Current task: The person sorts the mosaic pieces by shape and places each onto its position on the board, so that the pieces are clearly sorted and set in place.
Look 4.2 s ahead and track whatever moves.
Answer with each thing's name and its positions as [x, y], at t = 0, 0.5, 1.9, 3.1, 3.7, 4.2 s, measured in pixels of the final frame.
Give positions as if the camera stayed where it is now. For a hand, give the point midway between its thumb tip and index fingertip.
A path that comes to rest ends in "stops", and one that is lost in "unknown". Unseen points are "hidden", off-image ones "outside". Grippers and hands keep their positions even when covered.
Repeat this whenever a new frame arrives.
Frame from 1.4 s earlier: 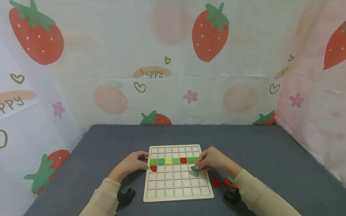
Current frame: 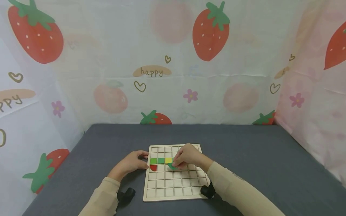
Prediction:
green quarter-circle mosaic piece: [172, 166] [165, 167] [161, 167] stops
right hand: [171, 160] [165, 161] [164, 162] [196, 159] [205, 165] [208, 170]

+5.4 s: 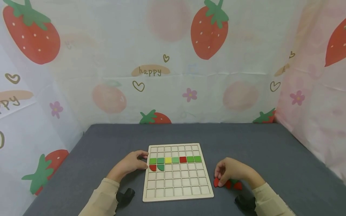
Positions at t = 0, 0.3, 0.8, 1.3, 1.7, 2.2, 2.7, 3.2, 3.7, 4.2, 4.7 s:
red quarter-circle mosaic piece: [216, 182] [216, 181] [216, 179] [215, 172] [214, 169] [214, 167] [213, 167] [213, 170] [211, 173] [198, 166] [183, 164]
right hand: [213, 177] [213, 175] [210, 174] [209, 166] [208, 163] [207, 163] [205, 163] [205, 166] [203, 167] [194, 162] [181, 159]

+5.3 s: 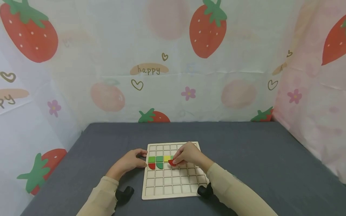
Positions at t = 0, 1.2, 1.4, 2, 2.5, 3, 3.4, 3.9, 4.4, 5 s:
right hand: [171, 157] [168, 160] [168, 160] [182, 155] [198, 156] [211, 160] [217, 164] [223, 169] [225, 173] [225, 174]

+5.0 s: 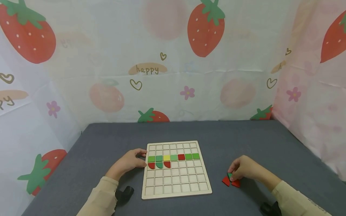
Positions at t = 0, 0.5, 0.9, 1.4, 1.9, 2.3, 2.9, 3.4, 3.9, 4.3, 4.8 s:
green quarter-circle mosaic piece: [231, 176] [229, 174] [222, 171] [219, 165] [217, 166] [208, 164] [197, 163] [187, 163] [179, 162] [176, 163] [176, 164]
right hand: [224, 173] [220, 167] [214, 164] [211, 160] [209, 160] [203, 160] [193, 158] [185, 158] [177, 157] [174, 157] [174, 159]

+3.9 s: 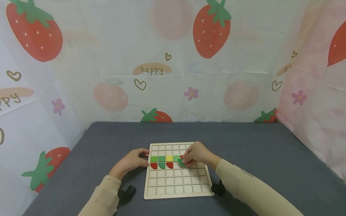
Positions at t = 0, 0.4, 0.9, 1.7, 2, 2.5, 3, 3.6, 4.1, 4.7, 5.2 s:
right hand: [180, 158] [177, 158] [177, 160] [190, 157] [199, 157] [210, 162] [217, 167] [221, 171] [222, 177] [224, 179] [227, 180]

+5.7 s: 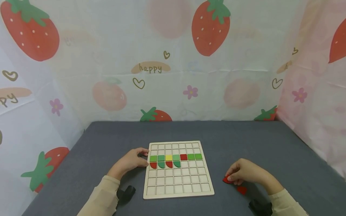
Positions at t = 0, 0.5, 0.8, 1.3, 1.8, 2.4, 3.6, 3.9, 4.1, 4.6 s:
red quarter-circle mosaic piece: [228, 180] [224, 173] [221, 172] [210, 167] [200, 163] [190, 161] [185, 164] stops
right hand: [221, 174] [219, 170] [215, 168] [205, 163] [197, 159] [188, 157] [184, 159] [185, 159] [188, 158] [206, 161]

